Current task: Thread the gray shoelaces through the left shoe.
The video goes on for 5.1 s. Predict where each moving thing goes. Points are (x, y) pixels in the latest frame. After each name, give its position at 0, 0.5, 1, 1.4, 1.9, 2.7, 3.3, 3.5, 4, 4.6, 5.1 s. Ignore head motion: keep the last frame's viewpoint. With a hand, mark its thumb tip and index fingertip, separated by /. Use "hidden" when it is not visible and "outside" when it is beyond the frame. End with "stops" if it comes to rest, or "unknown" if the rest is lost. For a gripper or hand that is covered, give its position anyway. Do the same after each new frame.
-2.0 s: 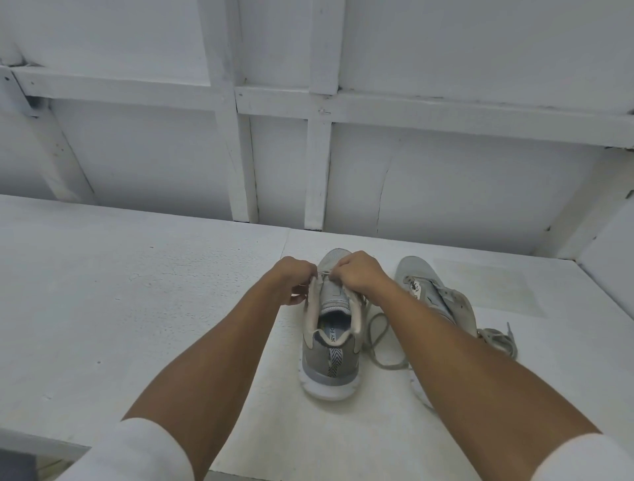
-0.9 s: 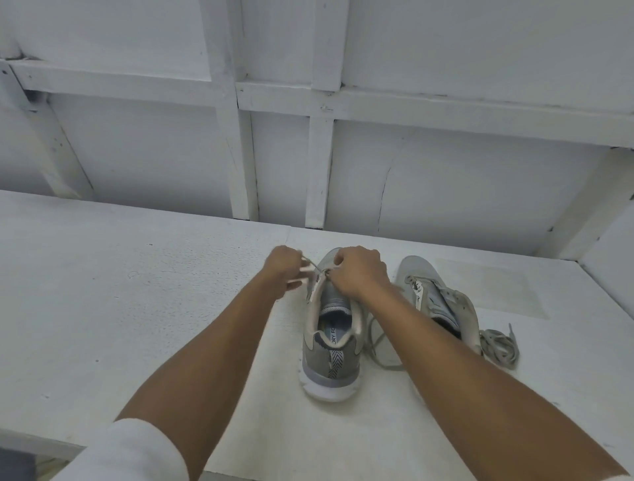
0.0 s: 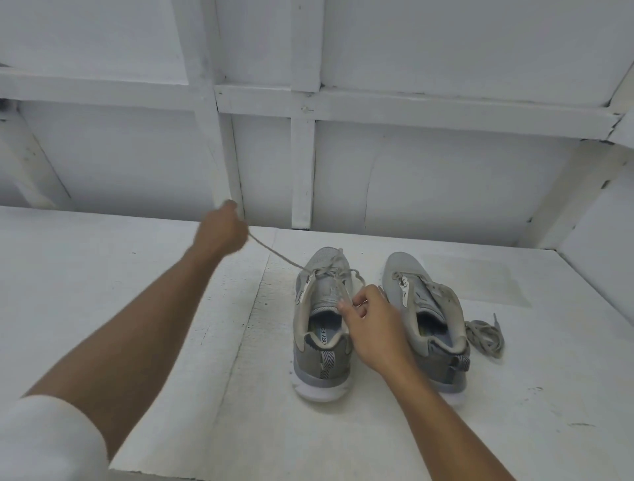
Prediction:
gray shoelace: (302, 268) (296, 261) (296, 269) (292, 279) (306, 277) (308, 279) (309, 280) (309, 279) (344, 278) (347, 268) (347, 264)
left hand: (239, 222)/(234, 210) (265, 234)/(262, 237) (260, 233)/(251, 246) (288, 241)/(296, 248) (332, 268)/(338, 270) (335, 274)/(339, 275) (335, 276)/(340, 277) (334, 275)/(339, 277) (340, 274)/(338, 266) (302, 269)/(309, 286) (295, 274)/(301, 297)
right hand: (342, 297)/(355, 306) (342, 296)/(354, 306) (340, 297)/(353, 304) (326, 275)/(342, 290) (354, 281)/(346, 285) (351, 288)/(344, 284) (347, 285)/(343, 288) (347, 285)/(342, 287) (353, 279)/(343, 278) (420, 176)/(427, 166) (381, 212)/(376, 210)

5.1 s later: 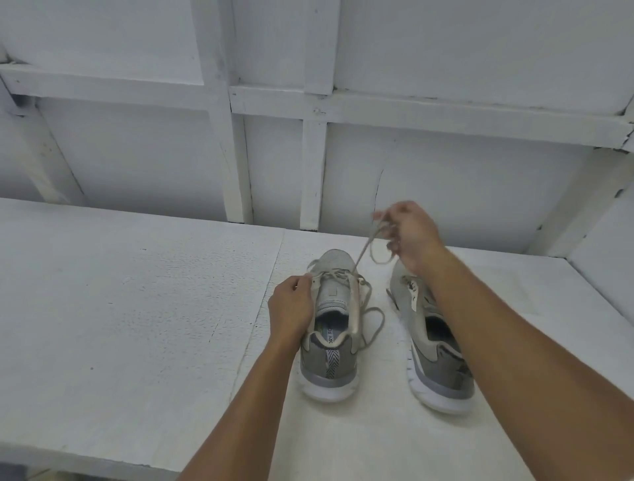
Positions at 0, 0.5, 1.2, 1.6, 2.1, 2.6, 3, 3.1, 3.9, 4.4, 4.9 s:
gray shoelace: (357, 267) (363, 265) (373, 286) (366, 271) (366, 267) (413, 298) (370, 293) (370, 293) (345, 289) (344, 289) (335, 287)
left hand: (304, 275)/(309, 298) (307, 274)/(317, 290) (360, 272)/(365, 260) (381, 216)/(381, 198) (423, 213)/(429, 191) (420, 334)/(425, 312) (328, 265)/(314, 281) (330, 271)/(316, 286) (309, 287)/(315, 287) (307, 288)/(316, 286) (309, 281)/(312, 285)
right hand: (391, 216)/(387, 213) (445, 180)/(448, 175) (377, 235)/(379, 264) (388, 245)/(390, 232) (403, 222)/(399, 229) (420, 200)/(414, 201) (371, 221)/(366, 224) (357, 234)/(352, 236) (325, 276)/(323, 276) (322, 278)/(321, 278) (321, 278)/(319, 279)

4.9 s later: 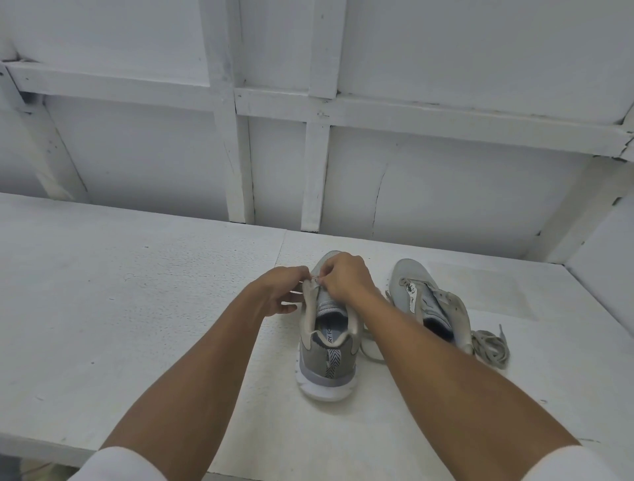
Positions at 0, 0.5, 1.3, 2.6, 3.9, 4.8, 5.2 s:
gray shoelace: (335, 288) (320, 276) (320, 275) (333, 277) (335, 283) (345, 285) (359, 279)
left hand: (309, 281)/(312, 285) (260, 252)/(267, 246) (272, 234)/(266, 216) (343, 269)/(343, 273) (347, 281)/(348, 280) (352, 282)/(354, 279) (330, 281)/(324, 279)
right hand: (321, 278)/(319, 280) (344, 281)/(339, 259) (347, 303)/(359, 302) (354, 285)/(353, 289) (359, 298)/(358, 291) (363, 287)/(352, 289) (383, 262)/(373, 262)

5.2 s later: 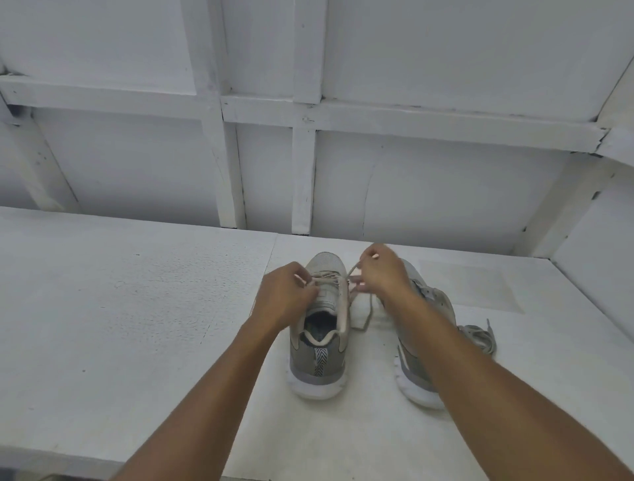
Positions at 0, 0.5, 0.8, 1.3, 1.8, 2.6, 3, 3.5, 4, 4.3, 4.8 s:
gray shoelace: (347, 279) (342, 280) (347, 281) (351, 275) (355, 271) (352, 278) (350, 269) (385, 302) (351, 289) (343, 294) (338, 293)
left hand: (318, 281)/(312, 280) (310, 280)/(313, 279) (307, 280)/(309, 278) (305, 278)/(306, 280) (310, 277)/(308, 274) (371, 236)/(371, 215) (395, 229)/(394, 208) (393, 330)/(397, 309) (313, 276)/(311, 273) (292, 277)/(305, 277) (286, 284)/(292, 299)
right hand: (370, 261)/(360, 262) (348, 277)/(344, 278) (349, 272)/(346, 267) (392, 236)/(382, 230) (418, 207)/(416, 203) (367, 256)/(375, 245) (381, 233)/(374, 234) (411, 187)/(402, 187) (327, 246)/(325, 250) (317, 271)/(313, 273) (318, 280)/(309, 276)

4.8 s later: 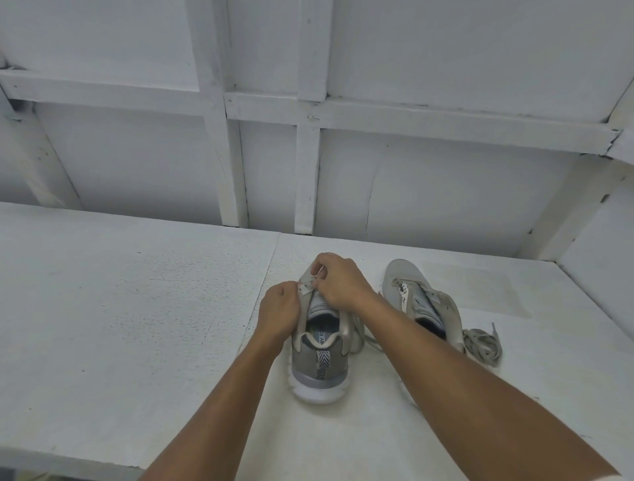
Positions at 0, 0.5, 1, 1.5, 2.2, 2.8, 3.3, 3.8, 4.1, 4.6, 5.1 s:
gray shoelace: (342, 295) (342, 295) (322, 289) (314, 280) (306, 278) (301, 284) (304, 292) (317, 289) (319, 289) (335, 288) (342, 285)
left hand: (289, 285)/(295, 300) (286, 284)/(298, 300) (304, 286)/(310, 289) (269, 249)/(282, 237) (237, 216)/(243, 223) (256, 214)/(260, 225) (331, 269)/(337, 273) (339, 280)/(338, 277) (337, 279)/(338, 275) (339, 279)/(345, 273) (324, 273)/(319, 262)
right hand: (321, 282)/(312, 277) (316, 283)/(311, 277) (318, 279)/(313, 272) (335, 296)/(349, 291) (338, 298)/(351, 298) (338, 278)/(345, 290) (355, 290)/(348, 303) (359, 296)/(350, 300) (359, 297)/(350, 300) (356, 293)/(346, 296) (351, 284)/(345, 288)

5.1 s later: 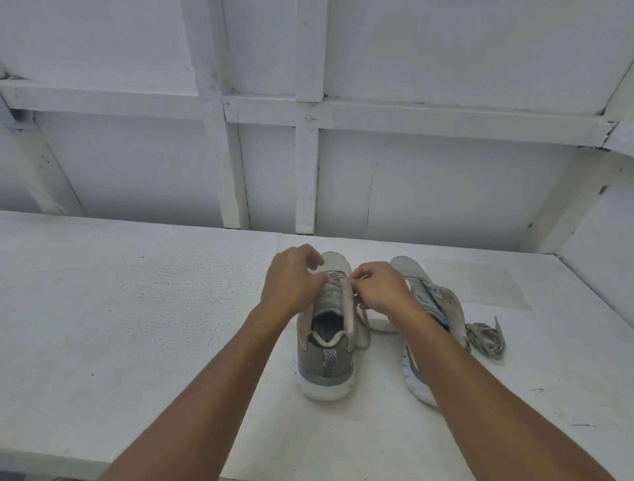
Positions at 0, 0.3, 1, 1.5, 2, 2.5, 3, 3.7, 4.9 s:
gray shoelace: (345, 284) (352, 279) (351, 279) (356, 282) (364, 282) (359, 277) (368, 286) (350, 284) (330, 284)
left hand: (327, 271)/(322, 261) (317, 280)/(314, 280) (315, 281)/(318, 281) (346, 266)/(358, 261) (361, 270)/(365, 250) (395, 231)/(402, 208) (394, 275)/(401, 255) (311, 278)/(312, 276) (285, 296)/(306, 301)
right hand: (354, 282)/(348, 286) (402, 233)/(394, 228) (375, 240)/(370, 247) (373, 234)/(367, 251) (386, 269)/(382, 268) (371, 250)/(368, 267) (392, 229)/(379, 229) (324, 255)/(324, 259) (313, 273)/(308, 277)

